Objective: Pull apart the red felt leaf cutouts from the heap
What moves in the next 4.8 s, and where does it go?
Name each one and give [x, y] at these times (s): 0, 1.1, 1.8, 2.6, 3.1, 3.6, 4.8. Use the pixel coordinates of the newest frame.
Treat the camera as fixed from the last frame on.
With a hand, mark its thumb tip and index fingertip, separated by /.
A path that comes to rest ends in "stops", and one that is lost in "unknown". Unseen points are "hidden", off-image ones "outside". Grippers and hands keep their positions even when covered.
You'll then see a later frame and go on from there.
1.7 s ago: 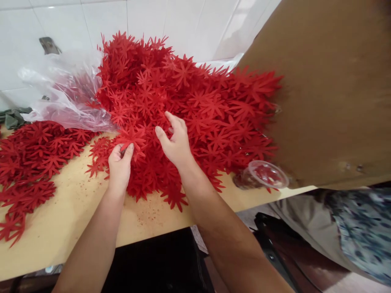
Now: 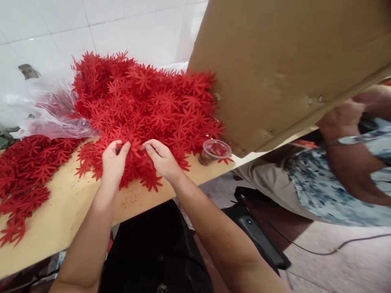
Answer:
stack of red felt leaf cutouts: [132, 147] [149, 159] [158, 151] [157, 154] [159, 153] [166, 154] [164, 160]
left hand: [131, 143]/[126, 144] [142, 155]/[138, 152] [152, 148]/[146, 154] [161, 154]/[157, 147] [147, 143]/[144, 144] [167, 156]/[166, 155] [160, 157]/[162, 153]
right hand: [144, 145]/[143, 151] [160, 151]/[159, 156] [169, 151]/[167, 150] [157, 152]/[157, 155] [165, 155]/[164, 158] [166, 154]/[167, 160] [165, 163]/[169, 158]

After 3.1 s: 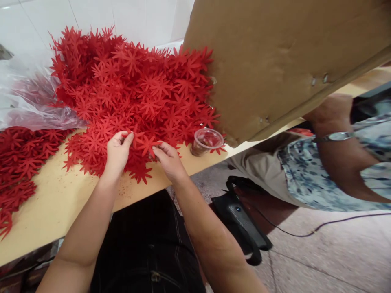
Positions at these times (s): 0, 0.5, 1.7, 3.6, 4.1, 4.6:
stack of red felt leaf cutouts: [145, 144] [152, 145] [151, 152] hidden hidden hidden
stack of red felt leaf cutouts: hidden hidden hidden [12, 139] [58, 142] [115, 145]
left hand: [133, 134]/[131, 136] [153, 148]/[153, 146] [147, 149]/[149, 144] [26, 138]/[16, 140] unknown
right hand: [151, 146]/[151, 150] [152, 145]/[154, 152] [151, 154]/[157, 149] [187, 151]/[185, 148] [193, 152]/[203, 152] unknown

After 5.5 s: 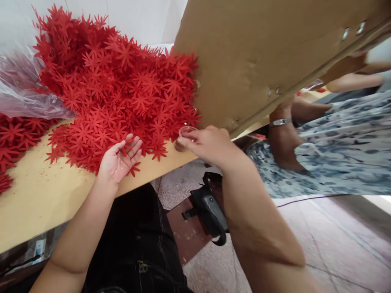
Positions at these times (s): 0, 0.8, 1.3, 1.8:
stack of red felt leaf cutouts: [127, 147] [134, 150] [141, 149] [123, 158]
left hand: [126, 144]/[132, 136] [132, 143]/[141, 139] [140, 145]/[151, 141] unknown
right hand: [179, 139]/[184, 144] [184, 137]/[186, 131] [164, 125]/[161, 116] [128, 157]/[117, 149]

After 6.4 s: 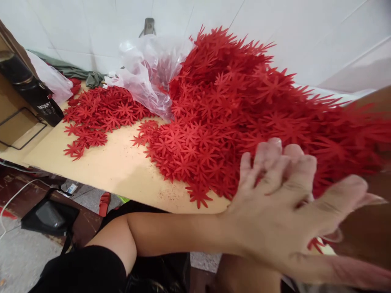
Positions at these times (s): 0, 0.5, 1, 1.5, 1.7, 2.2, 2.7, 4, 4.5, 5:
stack of red felt leaf cutouts: hidden hidden [229, 174] [224, 166] [227, 166] [227, 163] [234, 161] [212, 155] [211, 149] [213, 152]
right hand: [313, 210]/[304, 154] [340, 197]/[276, 151] [284, 166]/[247, 145] [233, 163]/[240, 156] [221, 167]/[224, 162] [226, 165]/[227, 163] [237, 162]/[225, 169] [229, 158]/[229, 163] [220, 114]/[231, 109] [213, 147]/[214, 144]

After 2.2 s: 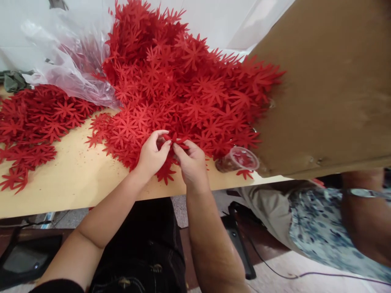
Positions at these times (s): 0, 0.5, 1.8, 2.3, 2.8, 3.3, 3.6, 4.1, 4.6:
stack of red felt leaf cutouts: [173, 141] [177, 138] [160, 138] [157, 132] [161, 134] stops
left hand: [169, 142]/[170, 135] [179, 146]/[173, 141] [152, 134]/[148, 133] [153, 134]/[148, 135] [157, 137]/[158, 135] [156, 137]/[156, 134] stops
right hand: [172, 144]/[174, 141] [179, 138]/[174, 147] [172, 137]/[176, 140] [154, 98]/[163, 90] [160, 130]/[160, 127] [175, 106]/[178, 102] [158, 132]/[157, 122] [160, 122]/[163, 126] [178, 103]/[164, 109]

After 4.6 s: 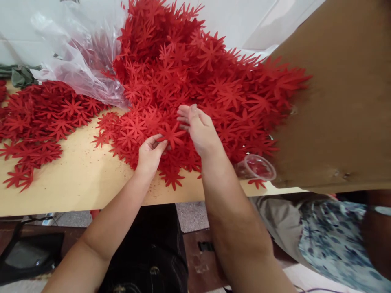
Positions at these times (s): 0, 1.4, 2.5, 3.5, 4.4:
stack of red felt leaf cutouts: [172, 136] [177, 140] [172, 140] [164, 122] [158, 112]
left hand: [167, 141]/[165, 136] [171, 143]/[168, 141] [166, 139]/[163, 139] [154, 120]/[153, 116] [151, 117]/[150, 120]
right hand: [194, 105]/[176, 110] [184, 102]/[178, 101] [203, 112]/[198, 128] [193, 130]/[195, 131] [164, 103]/[167, 106]

